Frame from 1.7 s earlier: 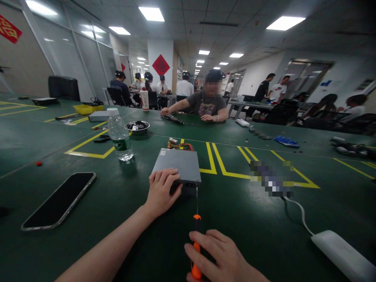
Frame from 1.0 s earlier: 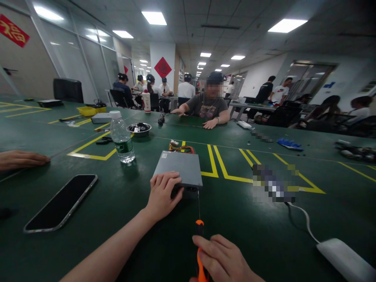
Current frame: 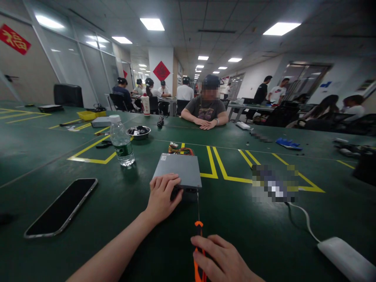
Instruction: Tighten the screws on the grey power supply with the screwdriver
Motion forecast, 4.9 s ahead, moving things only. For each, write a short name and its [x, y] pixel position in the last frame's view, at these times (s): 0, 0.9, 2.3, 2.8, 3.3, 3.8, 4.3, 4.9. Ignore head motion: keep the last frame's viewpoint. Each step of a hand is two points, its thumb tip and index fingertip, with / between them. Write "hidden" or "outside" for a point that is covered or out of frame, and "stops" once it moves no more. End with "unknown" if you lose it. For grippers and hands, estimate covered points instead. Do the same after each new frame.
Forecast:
orange and black screwdriver: [199, 233] [197, 233] [189, 231] [184, 231] stops
right hand: [202, 268]/[195, 258] [195, 279]/[192, 258] [191, 273]/[183, 260] outside/[176, 262] outside/[175, 263] outside/[173, 262] outside/[178, 264] outside/[178, 263]

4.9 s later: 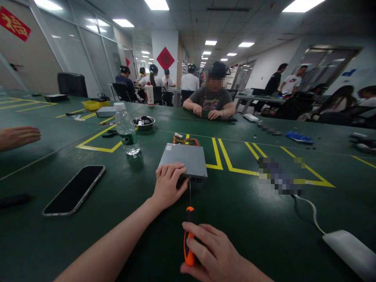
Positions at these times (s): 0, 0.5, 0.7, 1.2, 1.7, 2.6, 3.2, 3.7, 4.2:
right hand: [183, 268]/[185, 244] [187, 262]/[181, 241] [187, 260]/[187, 250] [185, 266]/[186, 243] [181, 263]/[180, 243] [182, 261]/[179, 243] [185, 261]/[186, 245] [181, 263]/[180, 241] [181, 260]/[178, 239]

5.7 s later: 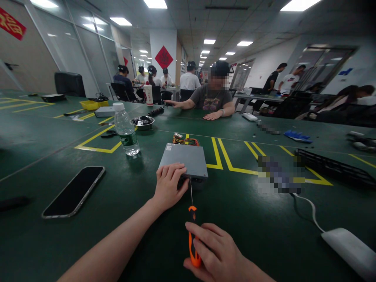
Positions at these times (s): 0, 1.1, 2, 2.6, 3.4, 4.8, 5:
orange and black screwdriver: [193, 216] [191, 217] [192, 215] [192, 216] [212, 216] [211, 219] [210, 221]
right hand: [190, 260]/[191, 248] [188, 261]/[184, 244] [193, 257]/[184, 245] [190, 267]/[187, 244] [219, 266]/[208, 243] [212, 245]/[212, 229] [209, 244]/[212, 226]

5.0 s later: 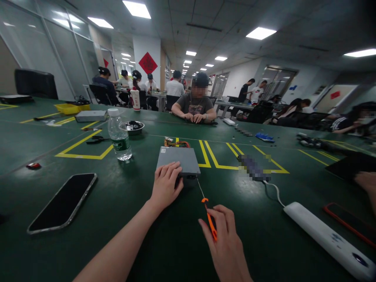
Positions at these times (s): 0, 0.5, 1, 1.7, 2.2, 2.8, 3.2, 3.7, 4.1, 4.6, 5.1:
orange and black screwdriver: [207, 206] [209, 203] [210, 203] [207, 202] [207, 203] [211, 201] [208, 203] [200, 203] [199, 202] [188, 201] [189, 203]
right hand: [208, 221]/[209, 210] [212, 219]/[211, 206] [211, 219]/[211, 207] [209, 219]/[212, 210] [210, 221]/[210, 209] [213, 220]/[214, 210] [211, 219]/[211, 210] [204, 217]/[204, 209] [204, 215]/[203, 208] [195, 227]/[182, 215] [187, 243]/[183, 226]

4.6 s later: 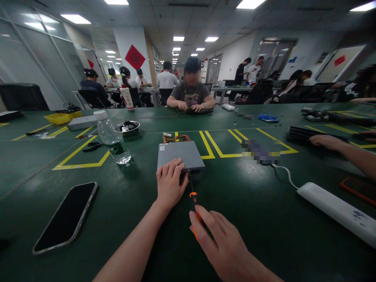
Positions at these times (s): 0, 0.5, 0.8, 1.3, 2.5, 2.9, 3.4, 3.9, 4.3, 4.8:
orange and black screwdriver: [194, 201] [196, 202] [196, 201] [195, 203] [196, 203] [195, 204] [197, 204] [197, 203] [199, 202] [214, 207]
right hand: [205, 229]/[189, 217] [199, 248]/[192, 228] [199, 239]/[193, 230] [201, 242]/[193, 232] [199, 238]/[199, 234] [195, 240]/[197, 231] [198, 232]/[201, 232] [201, 248]/[201, 229] [201, 246]/[199, 224] [226, 254]/[213, 229]

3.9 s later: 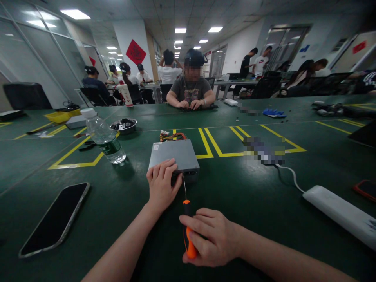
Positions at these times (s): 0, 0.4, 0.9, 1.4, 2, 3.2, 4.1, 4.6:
orange and black screwdriver: [187, 209] [188, 209] [205, 215] [208, 206] [208, 206] [207, 206] [204, 207] [204, 208]
right hand: [186, 263]/[190, 239] [186, 261]/[187, 234] [214, 272]/[202, 240] [216, 252]/[206, 229] [216, 253]/[206, 228] [210, 259]/[210, 234] [210, 265]/[203, 234] [206, 260]/[205, 235]

